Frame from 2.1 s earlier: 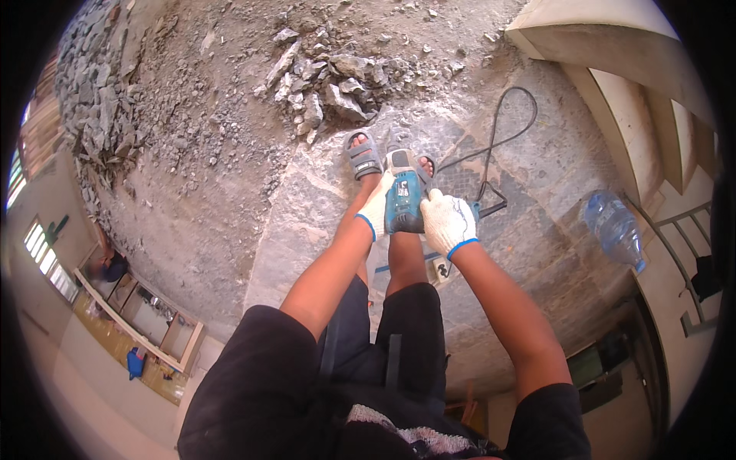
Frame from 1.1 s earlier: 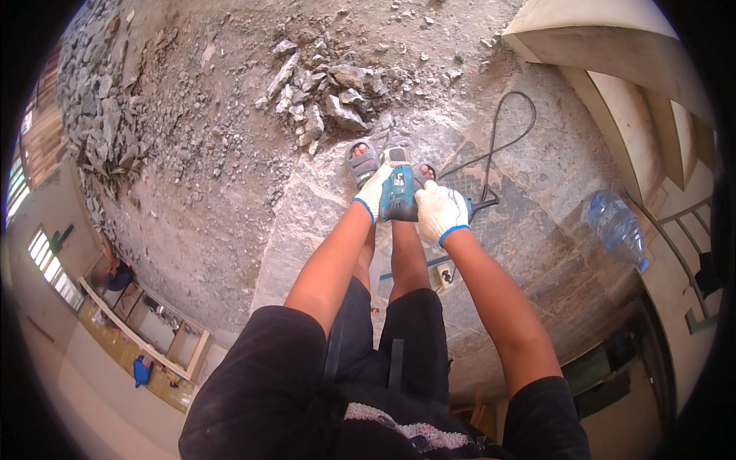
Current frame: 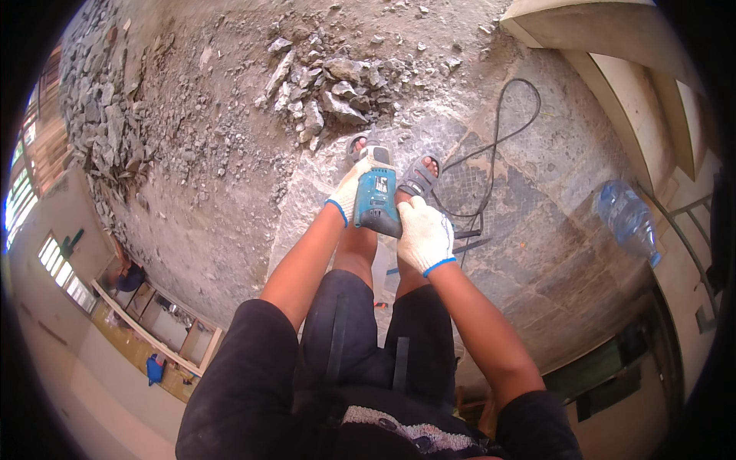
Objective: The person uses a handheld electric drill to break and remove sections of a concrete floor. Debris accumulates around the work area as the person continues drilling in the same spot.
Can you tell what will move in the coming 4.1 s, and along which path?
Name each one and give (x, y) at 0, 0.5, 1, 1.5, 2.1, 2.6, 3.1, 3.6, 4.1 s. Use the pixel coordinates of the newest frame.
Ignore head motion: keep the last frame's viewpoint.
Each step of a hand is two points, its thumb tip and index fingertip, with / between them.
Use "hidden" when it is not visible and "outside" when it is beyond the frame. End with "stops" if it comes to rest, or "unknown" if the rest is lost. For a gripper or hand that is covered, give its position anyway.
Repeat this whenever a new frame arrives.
teal corded electric hammer drill: (377, 195) (380, 206) (379, 206) (375, 206) (372, 206) (387, 205) (362, 224) (358, 220) (355, 218)
left hand: (374, 158)/(388, 163) (370, 174)/(374, 172) (372, 183)/(388, 184) (371, 185)/(371, 179) (364, 183)/(362, 181) (384, 174)/(399, 177) (353, 193)/(368, 194) (351, 190)/(366, 193) (349, 186)/(362, 191)
right hand: (407, 231)/(404, 217) (410, 237)/(406, 224) (404, 235)/(403, 223) (401, 233)/(400, 220) (388, 237)/(396, 223) (400, 238)/(402, 224) (388, 256)/(383, 242) (384, 250)/(381, 238) (378, 247)/(376, 237)

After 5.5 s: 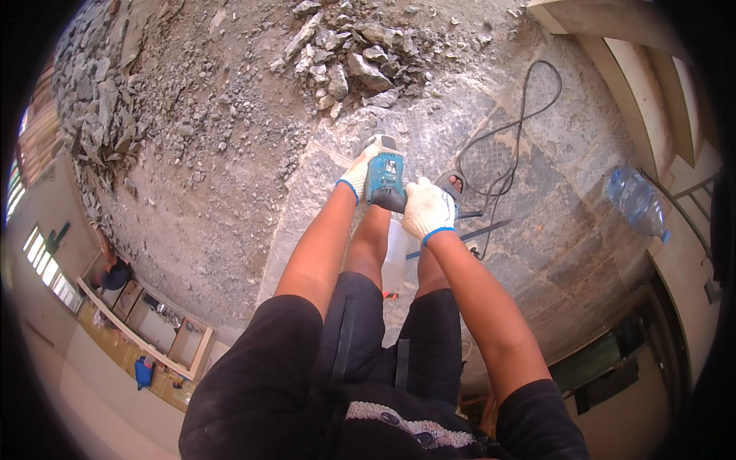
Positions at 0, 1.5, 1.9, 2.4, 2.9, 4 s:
teal corded electric hammer drill: (386, 176) (392, 185) (397, 182) (399, 177) (401, 171) (389, 155)
left hand: (381, 144)/(393, 150) (388, 153)/(398, 159) (385, 149)/(398, 156) (392, 144)/(402, 149) (400, 140)/(406, 143) (387, 125)/(399, 131)
right hand: (412, 203)/(408, 191) (420, 217)/(419, 206) (424, 215)/(423, 208) (423, 209)/(423, 201) (427, 203)/(426, 193) (414, 194)/(413, 181)

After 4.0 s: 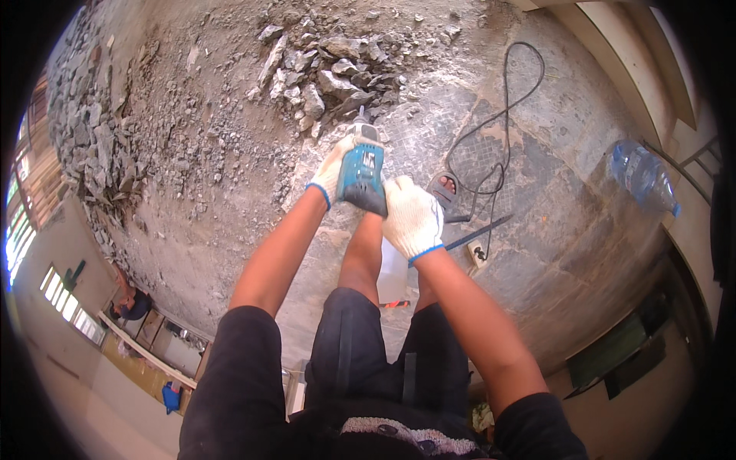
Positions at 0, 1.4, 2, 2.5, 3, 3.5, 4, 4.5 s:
teal corded electric hammer drill: (363, 171) (390, 180) (400, 174) (404, 169) (418, 181) (381, 178) (415, 167) (404, 162)
left hand: (359, 140)/(373, 144) (373, 165)/(376, 154) (394, 156)/(394, 140) (372, 146)/(393, 141) (399, 154)/(412, 147) (354, 149)/(373, 149) (394, 132)/(420, 142) (386, 129)/(414, 134)
right hand: (392, 208)/(390, 194) (406, 212)/(407, 193) (416, 201)/(417, 186) (428, 197)/(425, 181) (449, 213)/(441, 191) (421, 216)/(413, 192) (443, 201)/(442, 185) (427, 195)/(429, 179)

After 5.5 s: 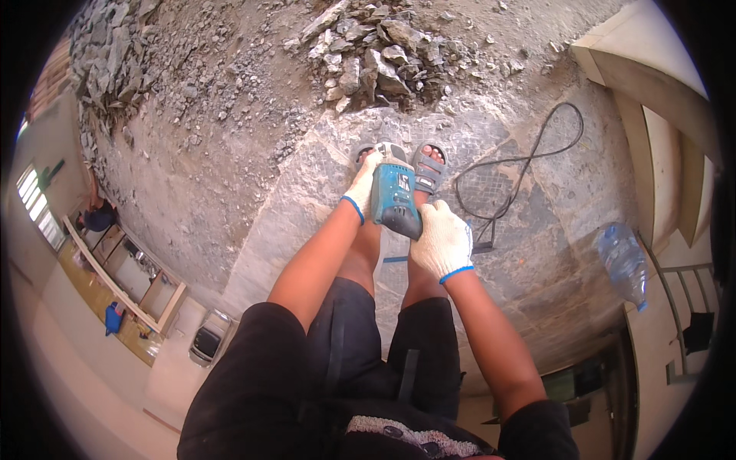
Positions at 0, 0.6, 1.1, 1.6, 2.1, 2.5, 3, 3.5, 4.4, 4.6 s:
teal corded electric hammer drill: (394, 192) (375, 176) (366, 170) (368, 191) (343, 187) (338, 190) (334, 188) (350, 185) (361, 184) (363, 184)
left hand: (380, 148)/(404, 162) (361, 133)/(381, 141) (360, 128)/(377, 137) (356, 144)/(379, 156) (329, 147)/(356, 160) (323, 157)/(353, 165) (329, 156)/(350, 164) (344, 151)/(363, 157) (353, 147)/(372, 157) (360, 145)/(377, 159)
right hand: (425, 236)/(424, 218) (396, 216)/(399, 202) (381, 209)/(387, 195) (374, 240)/(377, 217) (358, 226)/(363, 214) (344, 224)/(356, 194) (339, 223)/(350, 194) (355, 222)/(364, 208) (379, 220)/(382, 209) (382, 220)/(384, 206)

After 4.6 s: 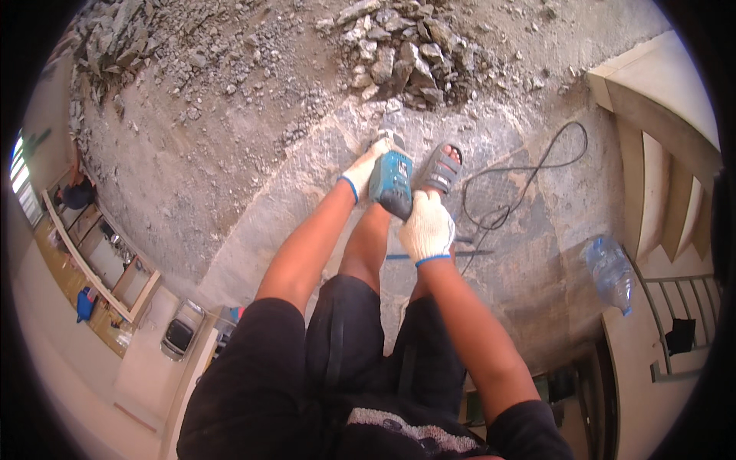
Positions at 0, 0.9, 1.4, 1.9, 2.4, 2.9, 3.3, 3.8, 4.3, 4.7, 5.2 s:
teal corded electric hammer drill: (392, 178) (397, 197) (369, 189) (349, 182) (329, 183) (348, 178) (379, 205) (377, 213) (378, 192) (371, 195) (361, 210)
left hand: (391, 139)/(405, 154) (377, 166)/(402, 172) (357, 159)/(380, 164) (332, 149)/(349, 143) (326, 155)/(340, 154) (341, 134)/(354, 139) (369, 169)/(388, 178) (372, 180)/(391, 191) (373, 160)/(387, 170) (366, 163)/(380, 171) (354, 175)/(370, 186)
right hand: (412, 216)/(414, 202) (431, 229)/(428, 216) (396, 217)/(396, 209) (368, 219)/(368, 208) (330, 219)/(334, 213) (357, 225)/(364, 209) (393, 245)/(399, 229) (399, 245)/(399, 239) (398, 220)/(398, 215) (393, 238)/(393, 226) (388, 245)/(385, 231)

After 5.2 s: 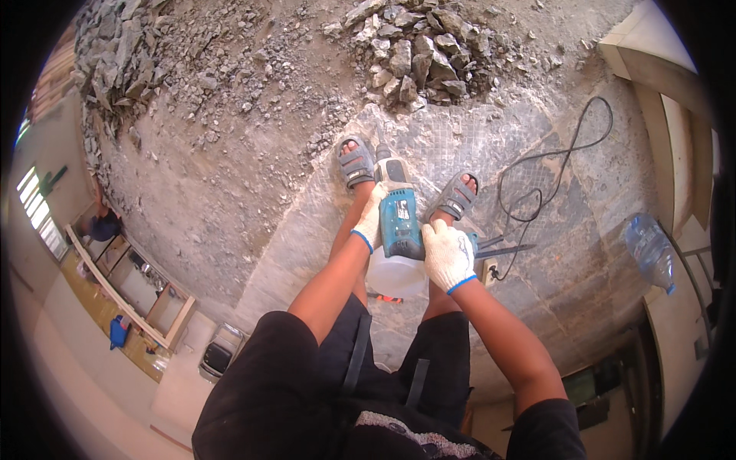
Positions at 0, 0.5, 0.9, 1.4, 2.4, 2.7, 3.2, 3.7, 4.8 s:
teal corded electric hammer drill: (399, 214) (403, 202) (413, 188) (407, 175) (389, 194) (375, 191) (441, 227) (458, 221) (455, 201)
left hand: (387, 178)/(405, 188) (384, 169)/(409, 177) (384, 158)/(414, 161) (385, 137)/(408, 145) (360, 166)/(379, 167) (352, 154)/(372, 160) (441, 190)/(452, 197) (453, 184)/(472, 190) (441, 164)/(459, 176)
right hand: (432, 249)/(427, 234) (438, 230)/(436, 224) (452, 210)/(446, 200) (447, 203)/(441, 192) (424, 221)/(420, 212) (410, 234)/(408, 218) (459, 271)/(461, 258) (481, 258)/(481, 251) (480, 236)/(479, 229)

